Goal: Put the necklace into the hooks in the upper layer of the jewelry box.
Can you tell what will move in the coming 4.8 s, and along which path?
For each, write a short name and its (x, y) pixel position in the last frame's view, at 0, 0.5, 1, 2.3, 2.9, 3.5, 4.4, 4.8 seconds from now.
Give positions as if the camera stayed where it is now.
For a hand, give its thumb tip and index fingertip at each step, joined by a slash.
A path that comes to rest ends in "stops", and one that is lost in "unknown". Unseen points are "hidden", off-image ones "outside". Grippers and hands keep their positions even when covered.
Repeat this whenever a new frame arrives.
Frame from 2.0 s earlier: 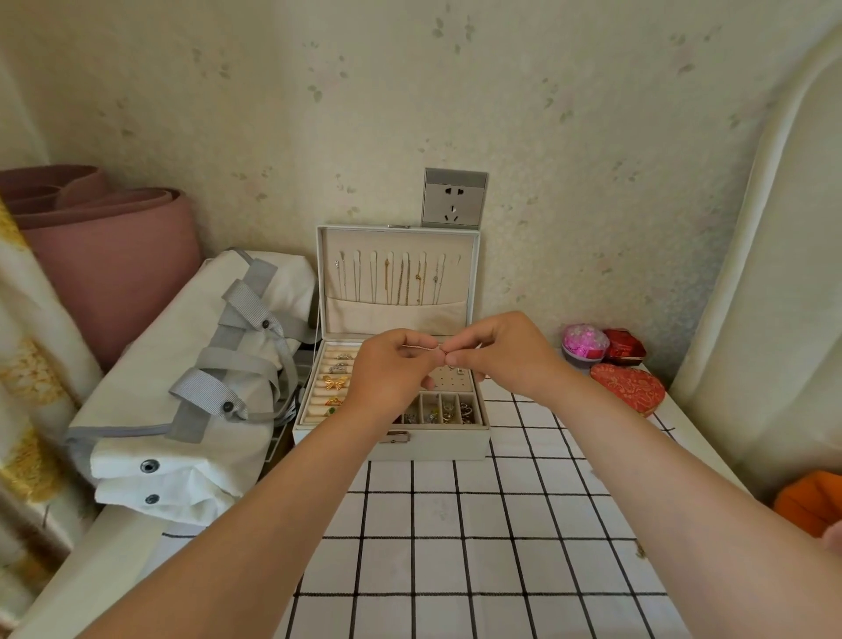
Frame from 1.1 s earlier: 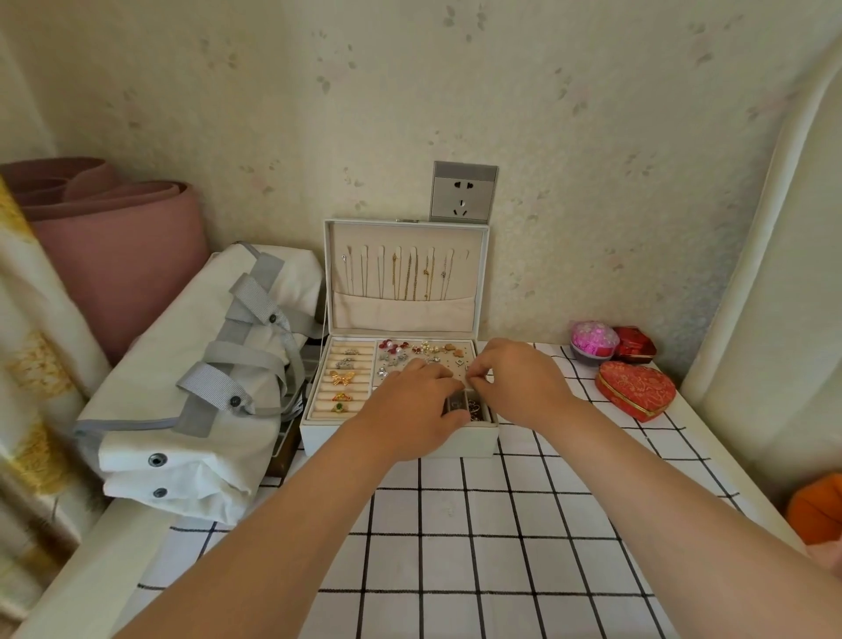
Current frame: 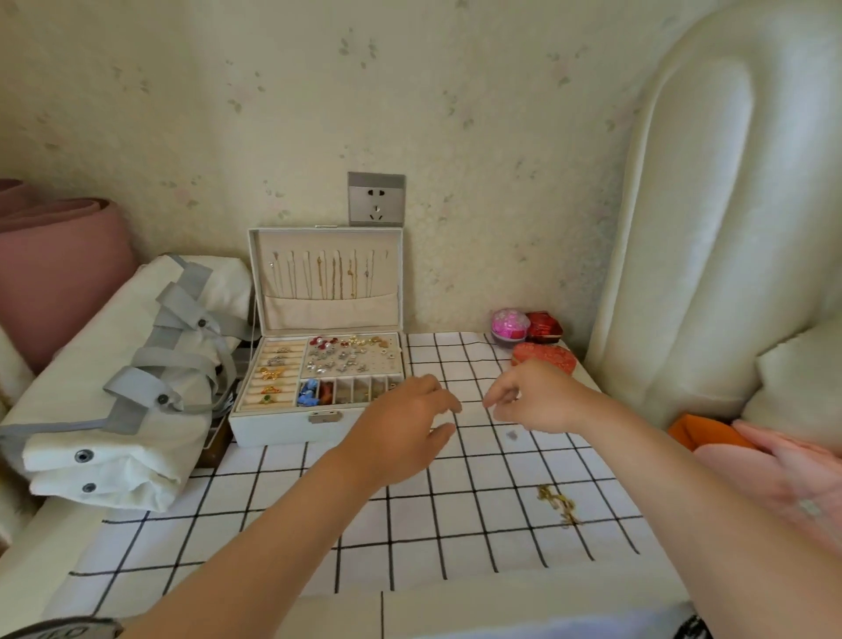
gold chain necklace: (558, 502) (558, 502) (543, 497) (561, 363) (538, 388) (519, 368) (507, 373) (470, 362)
left hand: (454, 422)/(463, 403) (555, 488)/(561, 474) (510, 460)/(514, 465) (529, 302)/(535, 312) (510, 304)/(513, 315) (473, 301)/(486, 309) (467, 326)/(480, 341) (467, 275)/(479, 292)
right hand: (493, 413)/(482, 407) (563, 502)/(564, 496) (545, 482)/(540, 486) (555, 300)/(553, 321) (528, 332)/(527, 347) (537, 308)/(563, 341) (548, 321)/(544, 335) (484, 327)/(472, 337)

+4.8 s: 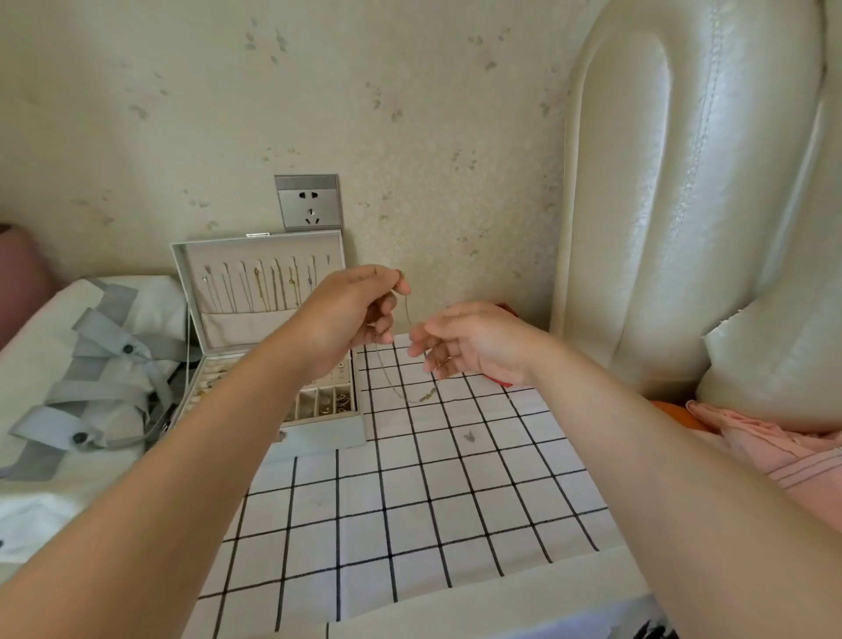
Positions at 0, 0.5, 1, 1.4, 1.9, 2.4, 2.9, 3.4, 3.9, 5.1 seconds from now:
gold chain necklace: (412, 368) (288, 321) (301, 298) (327, 284) (327, 287) (314, 286) (318, 290) (325, 292) (326, 296) (326, 286)
left hand: (398, 277)/(412, 294) (301, 245)/(314, 266) (266, 246)/(277, 260) (293, 256)/(293, 274) (298, 272)/(292, 291) (304, 280)/(307, 289) (293, 285)/(302, 285) (326, 296)/(333, 298) (333, 298)/(335, 303) (312, 304)/(314, 304)
right hand: (426, 330)/(413, 341) (328, 263)/(321, 278) (314, 249)/(315, 261) (335, 245)/(335, 252) (337, 256)/(337, 269) (314, 288)/(307, 302) (318, 287)/(316, 300) (318, 278)/(321, 292) (311, 280)/(318, 288) (318, 270)/(318, 282)

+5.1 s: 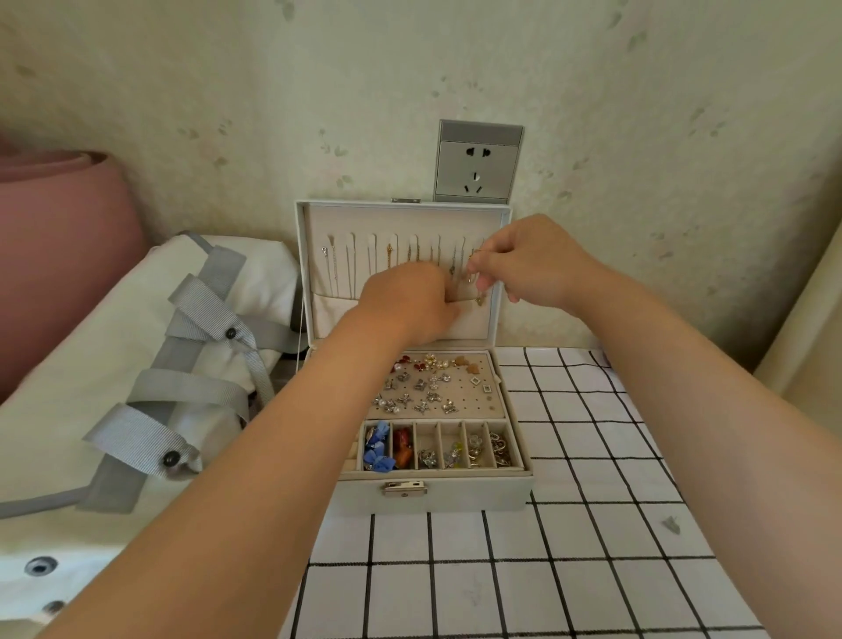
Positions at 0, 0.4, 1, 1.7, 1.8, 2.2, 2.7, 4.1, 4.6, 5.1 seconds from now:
small silver stud earring: (674, 526) (674, 526) (674, 526) (674, 526) (674, 521) (675, 502) (677, 480) (526, 381) (462, 345) (463, 365)
small silver stud earring: (667, 524) (667, 524) (667, 524) (667, 524) (668, 519) (670, 500) (672, 478) (524, 381) (458, 345) (442, 352)
left hand: (455, 301)/(452, 300) (458, 312)/(456, 298) (464, 311)/(463, 292) (685, 513)/(675, 487) (696, 536)/(674, 503) (692, 526)/(696, 521) (681, 481)/(679, 477) (530, 385)/(538, 400) (460, 343)/(466, 358) (439, 345)/(441, 350)
right hand: (475, 257)/(472, 273) (473, 276)/(472, 291) (487, 315)/(476, 305) (716, 485)/(702, 473) (738, 491)/(738, 482) (760, 492)/(743, 472) (708, 471)/(703, 476) (516, 404)/(517, 379) (462, 344)/(470, 326) (468, 356)/(463, 356)

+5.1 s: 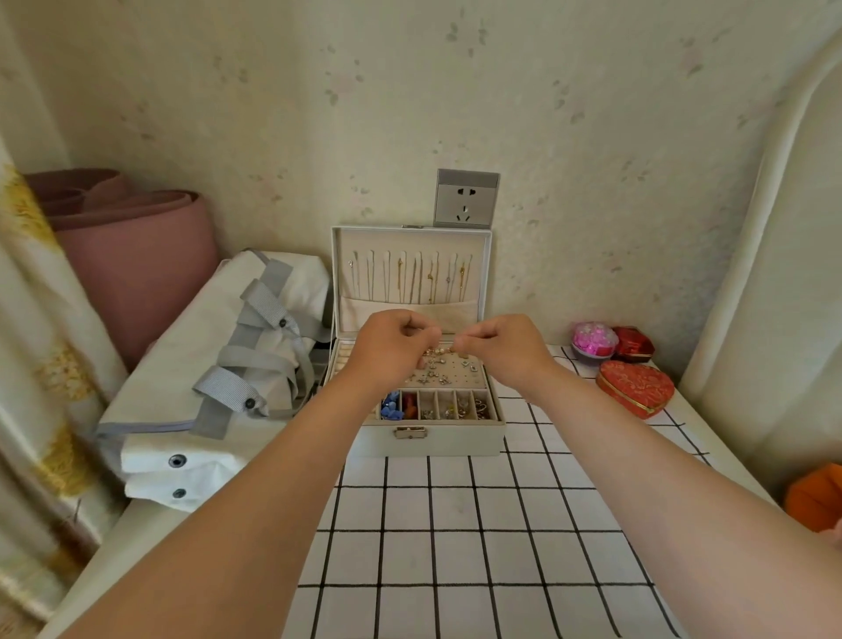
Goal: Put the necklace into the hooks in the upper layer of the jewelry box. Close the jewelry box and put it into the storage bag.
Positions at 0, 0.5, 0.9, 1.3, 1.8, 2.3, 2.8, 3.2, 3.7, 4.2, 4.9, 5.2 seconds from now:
small silver stud earring: (454, 347) (462, 369) (459, 372) hidden hidden hidden hidden hidden hidden hidden hidden hidden
small silver stud earring: (438, 335) (433, 342) (435, 339) (441, 334) (443, 339) (435, 349) (445, 338) (454, 360) (455, 359) (455, 361) hidden hidden
left hand: (436, 328)/(437, 332) (428, 334)/(434, 339) (432, 331)/(432, 336) (437, 326)/(437, 338) (442, 325)/(446, 340) (430, 350)/(432, 354) (442, 336)/(442, 335) (448, 384)/(444, 355) (451, 391)/(447, 360) (450, 391)/(448, 360) (441, 374)/(440, 343) (372, 320)/(367, 298)
right hand: (458, 339)/(454, 339) (479, 366)/(485, 385) (478, 371)/(479, 389) (443, 344)/(445, 329) (442, 348)/(441, 342) (437, 359)/(431, 352) (445, 332)/(446, 331) (457, 359)/(455, 366) (462, 355)/(459, 363) (463, 357)/(459, 365) (455, 359)/(458, 369) (470, 310)/(471, 299)

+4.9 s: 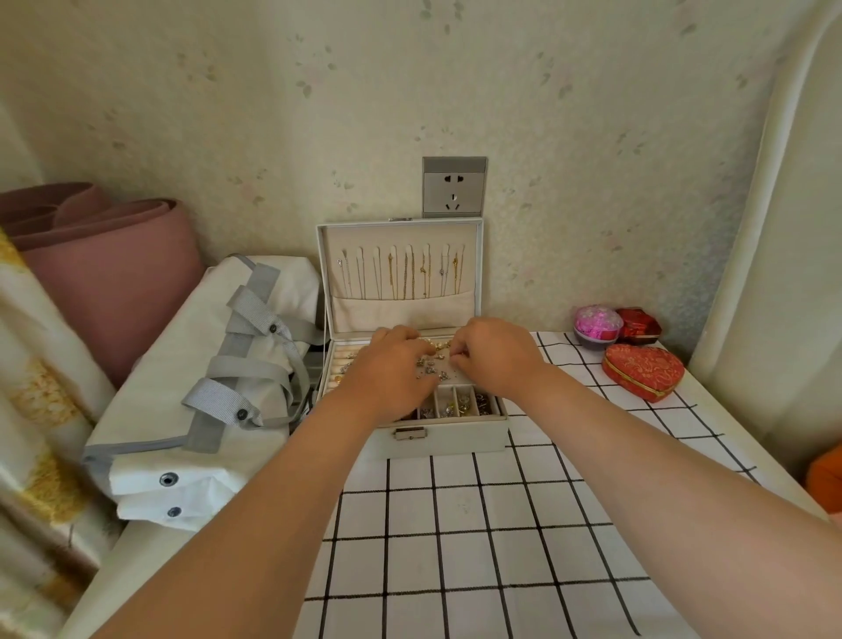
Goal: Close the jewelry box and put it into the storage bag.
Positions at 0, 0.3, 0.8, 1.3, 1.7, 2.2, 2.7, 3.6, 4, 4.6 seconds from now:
white jewelry box: (405, 382) (405, 382) (406, 380) (408, 381) (408, 393) (410, 392) (413, 390) (409, 389) (451, 376) (554, 404)
left hand: (439, 370)/(436, 339) (364, 320)/(358, 297) (344, 257)/(320, 233) (321, 284)/(311, 269) (336, 400)/(321, 385) (351, 425)/(332, 374) (375, 411)/(330, 370) (361, 397)/(329, 376) (398, 390)/(370, 359) (499, 418)/(472, 385)
right hand: (453, 354)/(456, 364) (465, 302)/(465, 291) (461, 287)/(496, 223) (489, 286)/(483, 279) (502, 403)/(485, 354) (465, 427)/(479, 368) (478, 415)/(498, 358) (477, 388)/(469, 379) (532, 380)/(515, 361) (647, 416)/(618, 400)

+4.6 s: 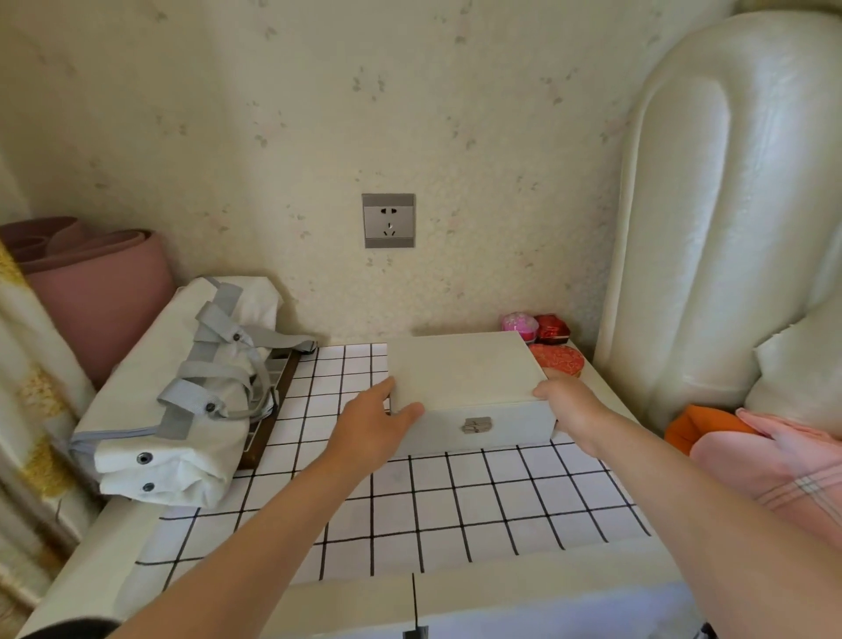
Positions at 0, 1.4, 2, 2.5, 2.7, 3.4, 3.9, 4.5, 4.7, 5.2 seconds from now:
white and gray storage bag: (183, 385) (181, 385) (196, 397) (231, 406) (229, 406) (240, 410) stops
left hand: (417, 399)/(400, 377) (171, 368)/(191, 364) (245, 390)/(208, 333) (280, 400)/(291, 388) (265, 414)/(271, 391) (323, 440)/(309, 402) (314, 439)/(317, 393) (311, 442)/(319, 414) (325, 439)/(324, 417) (318, 445)/(318, 445)
right hand: (538, 395)/(518, 385) (204, 409)/(201, 358) (368, 379)/(328, 339) (320, 416)/(309, 407) (274, 426)/(298, 375) (339, 397)/(322, 401) (317, 389)/(324, 407) (324, 391)/(328, 408) (321, 396)/(330, 411) (329, 382)/(328, 389)

